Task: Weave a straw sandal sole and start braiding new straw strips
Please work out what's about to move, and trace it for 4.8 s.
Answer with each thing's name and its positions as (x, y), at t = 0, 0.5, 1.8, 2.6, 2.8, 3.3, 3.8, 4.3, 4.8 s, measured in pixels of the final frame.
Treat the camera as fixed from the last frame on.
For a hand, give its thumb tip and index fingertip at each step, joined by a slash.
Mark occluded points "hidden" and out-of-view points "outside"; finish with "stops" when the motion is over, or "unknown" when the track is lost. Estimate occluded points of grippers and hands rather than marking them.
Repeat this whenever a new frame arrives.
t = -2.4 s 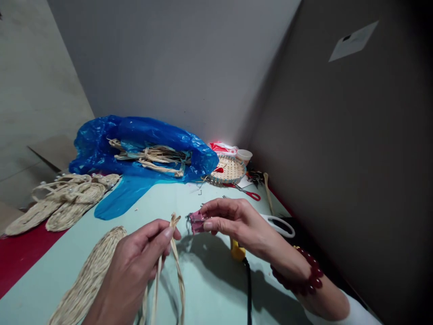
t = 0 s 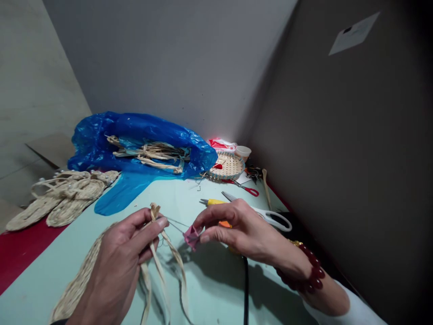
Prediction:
pink binder clip with string: (191, 237) (180, 262) (191, 228) (192, 227) (192, 229) (192, 234) (192, 231) (189, 229) (191, 227)
bunch of straw strips: (157, 257) (161, 266) (183, 258) (179, 260) (179, 260) (176, 266) (177, 266) (174, 274) (178, 264)
left hand: (173, 216)/(168, 217) (189, 231)/(178, 243) (189, 226)/(178, 248) (185, 228)/(181, 246) (189, 230)/(184, 250) (187, 231)/(183, 250) (189, 232)/(194, 236) (192, 234)/(190, 252) (191, 229)/(185, 248)
right hand: (194, 235)/(190, 237) (190, 268)/(168, 245) (197, 225)/(198, 222) (199, 225)/(199, 225) (200, 227)/(200, 226) (198, 228)/(198, 229) (198, 227)/(199, 229) (192, 229)/(193, 218) (197, 242)/(200, 233)

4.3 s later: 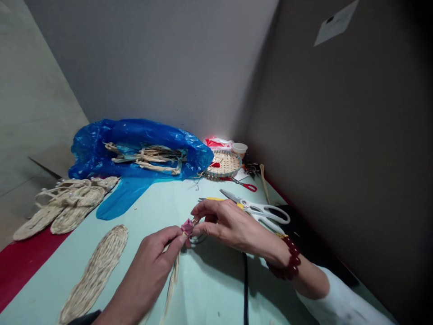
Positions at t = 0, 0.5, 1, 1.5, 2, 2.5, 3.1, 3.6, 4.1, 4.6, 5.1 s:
pink binder clip with string: (187, 227) (189, 225) (174, 213) (185, 197) (188, 194) (187, 196) (186, 203) (187, 198) (188, 201) stops
bunch of straw strips: (175, 271) (177, 261) (168, 250) (186, 229) (187, 228) (187, 227) (186, 230) (188, 225) (187, 233) (189, 233) (189, 237)
left hand: (191, 232)/(190, 250) (188, 227)/(185, 246) (176, 216)/(175, 229) (186, 198)/(189, 203) unknown
right hand: (190, 227)/(191, 216) (194, 238)/(198, 230) (205, 208)/(210, 212) (197, 178)/(199, 177) (200, 182)/(202, 179) (202, 186)/(203, 182) (202, 188)/(205, 188) (196, 184)/(195, 186) (200, 196)/(203, 194) (193, 192)/(193, 186) (204, 187)/(205, 181)

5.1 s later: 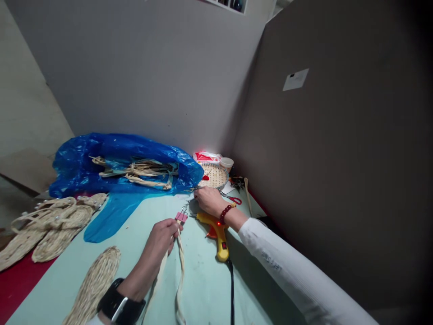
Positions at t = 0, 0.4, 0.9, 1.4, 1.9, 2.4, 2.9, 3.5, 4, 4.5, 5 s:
pink binder clip with string: (181, 218) (182, 216) (183, 218) (184, 219) (183, 219) (179, 220) (181, 217) (181, 221) (179, 224) (172, 225) (170, 225)
bunch of straw strips: (181, 253) (183, 249) (177, 244) (182, 240) (179, 245) (183, 244) (182, 236) (187, 239) (180, 241) (177, 254) (170, 251)
left hand: (184, 220)/(184, 219) (182, 223)/(183, 222) (187, 227)/(186, 229) (183, 229)/(181, 235) (182, 228)/(180, 234) (182, 240)/(187, 241) (182, 253)/(189, 244) (184, 239)/(185, 234) (185, 238)/(184, 241) (177, 234)/(177, 240) (174, 234)/(176, 239)
right hand: (195, 202)/(195, 196) (194, 223)/(190, 227) (190, 229)/(184, 232) (185, 227)/(181, 237) (187, 229)/(182, 233) (184, 232)/(177, 239) (185, 231)/(180, 239) (184, 232)/(182, 245) (184, 239)/(178, 252) (184, 246)/(180, 251) (165, 275)/(164, 281)

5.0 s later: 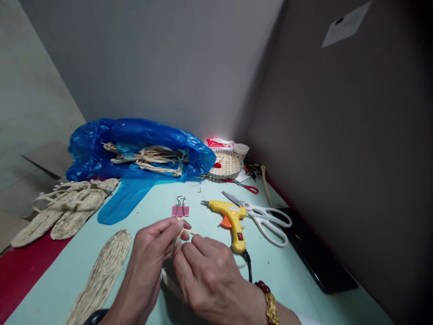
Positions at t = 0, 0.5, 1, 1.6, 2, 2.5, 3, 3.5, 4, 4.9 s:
pink binder clip with string: (180, 210) (192, 214) (193, 217) (202, 226) (204, 223) (196, 223) (189, 203) (189, 206) stops
bunch of straw strips: (181, 237) (194, 247) (186, 252) (187, 264) (183, 272) (181, 256) (186, 235) (187, 233) (188, 238) (178, 237)
left hand: (185, 220)/(188, 226) (196, 225)/(194, 237) (191, 228)/(187, 225) (201, 233)/(194, 244) (201, 228)/(199, 247) (196, 225)/(186, 243) (191, 206)/(193, 211) (192, 210)/(191, 212) (191, 214)/(191, 215) (194, 219)/(196, 215)
right hand: (176, 263)/(175, 269) (201, 211)/(195, 201) (201, 217)/(201, 218) (225, 196)/(220, 201) (231, 201)/(229, 209) (217, 199)/(222, 201) (199, 184)/(200, 184) (198, 191)/(199, 186) (241, 207)/(239, 212) (199, 228)/(194, 227)

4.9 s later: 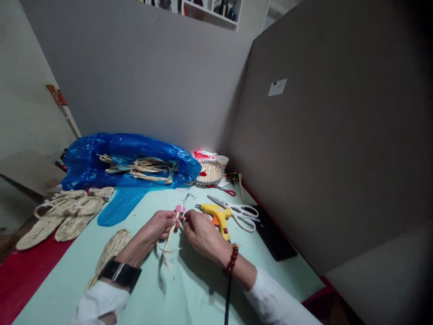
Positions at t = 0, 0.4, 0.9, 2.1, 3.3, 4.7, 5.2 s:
bunch of straw strips: (171, 232) (172, 235) (181, 223) (186, 226) (186, 231) (176, 236) (182, 237)
left hand: (184, 217)/(186, 216) (184, 218)/(185, 216) (186, 223)/(183, 220) (189, 233)/(191, 241) (186, 219)/(184, 215) (187, 224)/(186, 223) (189, 225)/(188, 222)
right hand: (188, 222)/(184, 223) (179, 222)/(179, 226) (179, 217)/(184, 225) (181, 222)/(186, 228) (194, 223)/(193, 231) (182, 232)/(184, 237) (185, 224)/(181, 230)

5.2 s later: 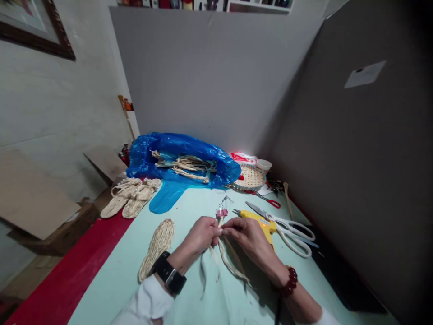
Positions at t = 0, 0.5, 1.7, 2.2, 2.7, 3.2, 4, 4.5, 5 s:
left hand: (226, 229)/(224, 225) (226, 229)/(224, 226) (226, 226)/(225, 221) (223, 228)/(221, 226) (223, 227)/(221, 232) (226, 229)/(218, 241) (221, 229)/(220, 241) (225, 251)/(230, 260) (225, 226)/(221, 231)
right hand: (225, 227)/(220, 232) (224, 226)/(223, 234) (225, 225)/(223, 233) (225, 228)/(223, 229) (231, 219)/(233, 226) (223, 226)/(226, 234) (220, 223)/(225, 233) (225, 229)/(224, 234) (225, 228)/(220, 233)

